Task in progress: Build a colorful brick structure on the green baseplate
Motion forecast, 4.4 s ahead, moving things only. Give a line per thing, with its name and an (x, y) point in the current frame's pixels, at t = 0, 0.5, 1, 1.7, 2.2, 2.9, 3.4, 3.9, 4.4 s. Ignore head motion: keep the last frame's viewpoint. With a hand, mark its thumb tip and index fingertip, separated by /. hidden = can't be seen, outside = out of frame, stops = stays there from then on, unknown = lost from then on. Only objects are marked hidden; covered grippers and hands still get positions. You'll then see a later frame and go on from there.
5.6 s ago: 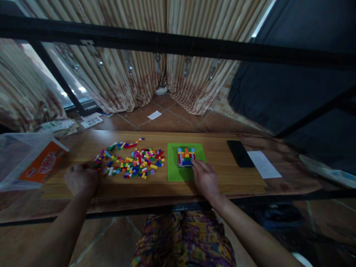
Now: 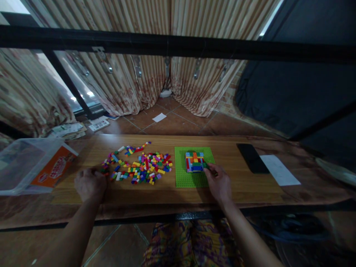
dark green brick: (205, 165) (202, 159) stops
right hand: (206, 169)/(207, 165) (206, 161)/(202, 158) (206, 161)/(201, 158) (208, 162)/(199, 161) (210, 167)/(199, 161) (213, 168)/(203, 158) (210, 168)/(200, 159) (212, 166)/(202, 159) (171, 174)/(166, 173)

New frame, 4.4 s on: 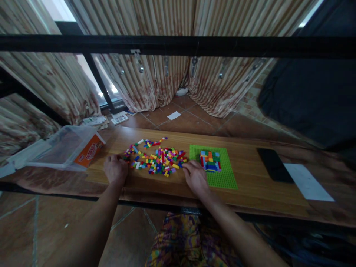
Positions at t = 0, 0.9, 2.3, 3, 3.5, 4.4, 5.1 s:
long yellow brick: (176, 166) (190, 166) (226, 152) (215, 156) stops
right hand: (185, 168)/(180, 168) (192, 166)/(190, 166) (225, 153)/(221, 152) (215, 153)/(215, 154) (221, 149)/(217, 156) (192, 176)/(188, 174) (178, 177)/(174, 173)

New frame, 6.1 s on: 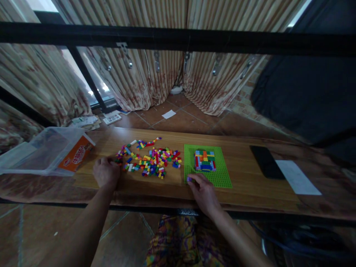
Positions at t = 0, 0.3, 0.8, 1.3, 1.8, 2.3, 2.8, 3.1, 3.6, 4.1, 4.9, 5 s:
small purple brick: (189, 179) (183, 179) (172, 171) hidden hidden hidden hidden hidden (171, 169) (201, 156) (202, 155) hidden
right hand: (190, 182)/(186, 177) (184, 181)/(180, 177) (170, 171)/(167, 169) (149, 172)/(148, 170) (167, 168)/(165, 166) (179, 173)/(175, 169) (180, 173)/(176, 168) (181, 166)/(177, 166) (172, 170)/(169, 170) (203, 156)/(200, 155) (204, 154)/(201, 156) (208, 151)/(206, 150)

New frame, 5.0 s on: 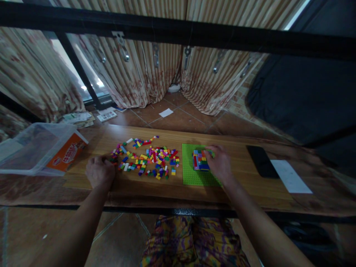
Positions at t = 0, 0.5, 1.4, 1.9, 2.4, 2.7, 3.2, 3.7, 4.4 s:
right hand: (206, 150)/(204, 149) (200, 153)/(208, 147) (230, 158)/(229, 158) (185, 180)/(180, 179) (175, 176)/(176, 167) (173, 173)/(173, 169) (181, 172)/(177, 167) (178, 173)/(177, 170) (163, 159)/(160, 155)

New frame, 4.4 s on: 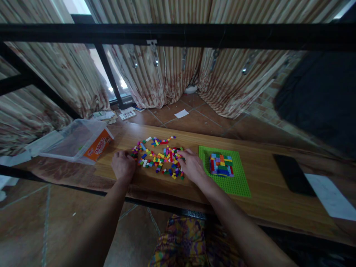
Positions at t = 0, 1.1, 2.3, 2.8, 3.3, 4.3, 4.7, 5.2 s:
small yellow brick: hidden hidden (243, 160) (223, 160) (218, 160) (217, 162) stops
right hand: (180, 158)/(176, 155) (166, 158)/(163, 158) (246, 166)/(242, 162) (229, 161)/(224, 162) (220, 162)/(216, 163) (219, 161)/(217, 164) (221, 160)/(219, 164) (250, 166)/(245, 167)

